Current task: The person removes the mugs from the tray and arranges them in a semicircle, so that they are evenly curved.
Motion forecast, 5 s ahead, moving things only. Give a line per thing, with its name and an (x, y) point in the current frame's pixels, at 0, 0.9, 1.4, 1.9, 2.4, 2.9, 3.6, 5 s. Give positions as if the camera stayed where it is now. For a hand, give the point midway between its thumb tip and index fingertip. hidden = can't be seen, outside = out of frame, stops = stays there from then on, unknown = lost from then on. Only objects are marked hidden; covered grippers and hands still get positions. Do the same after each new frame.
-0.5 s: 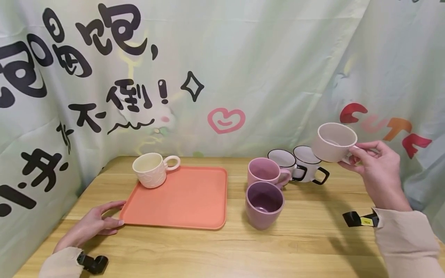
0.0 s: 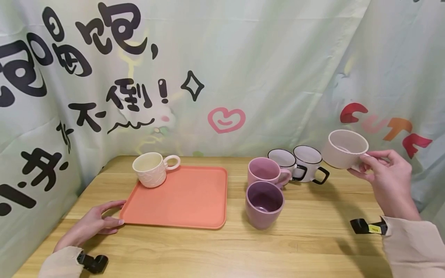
white ribbed mug: (345, 149) (349, 157) (348, 165) (339, 175) (333, 175) stops
right hand: (369, 154) (371, 162) (369, 169) (355, 179) (345, 185) (344, 187) (350, 159) (253, 122)

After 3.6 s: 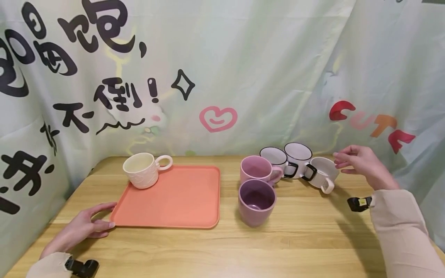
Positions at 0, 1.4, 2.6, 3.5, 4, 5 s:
right hand: (339, 156) (245, 121) (201, 132) (178, 147) (177, 153) (177, 151)

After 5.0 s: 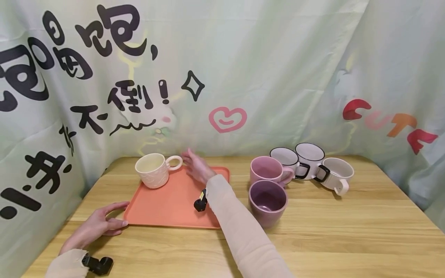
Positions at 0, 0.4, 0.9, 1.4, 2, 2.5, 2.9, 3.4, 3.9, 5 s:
cream textured mug with ring handle: (152, 171) (153, 169) (158, 170) (159, 169) (164, 162) (175, 156) (181, 152) (199, 144) (219, 141) (249, 143)
right hand: (187, 152) (187, 155) (174, 170) (176, 167) (183, 162) (192, 156) (202, 152) (220, 146) (241, 144) (272, 146)

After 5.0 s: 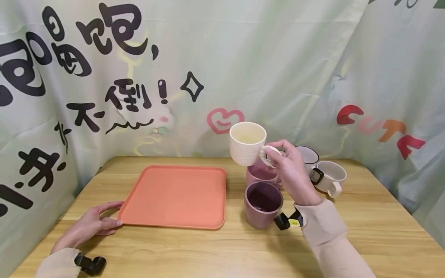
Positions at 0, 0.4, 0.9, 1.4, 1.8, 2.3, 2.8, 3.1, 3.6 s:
cream textured mug with ring handle: (247, 144) (259, 145) (274, 148) (292, 153) (306, 156) (325, 163) (344, 169) (353, 172) (365, 179)
right hand: (269, 148) (281, 151) (298, 154) (317, 162) (332, 166) (354, 175) (375, 184) (383, 187) (395, 195)

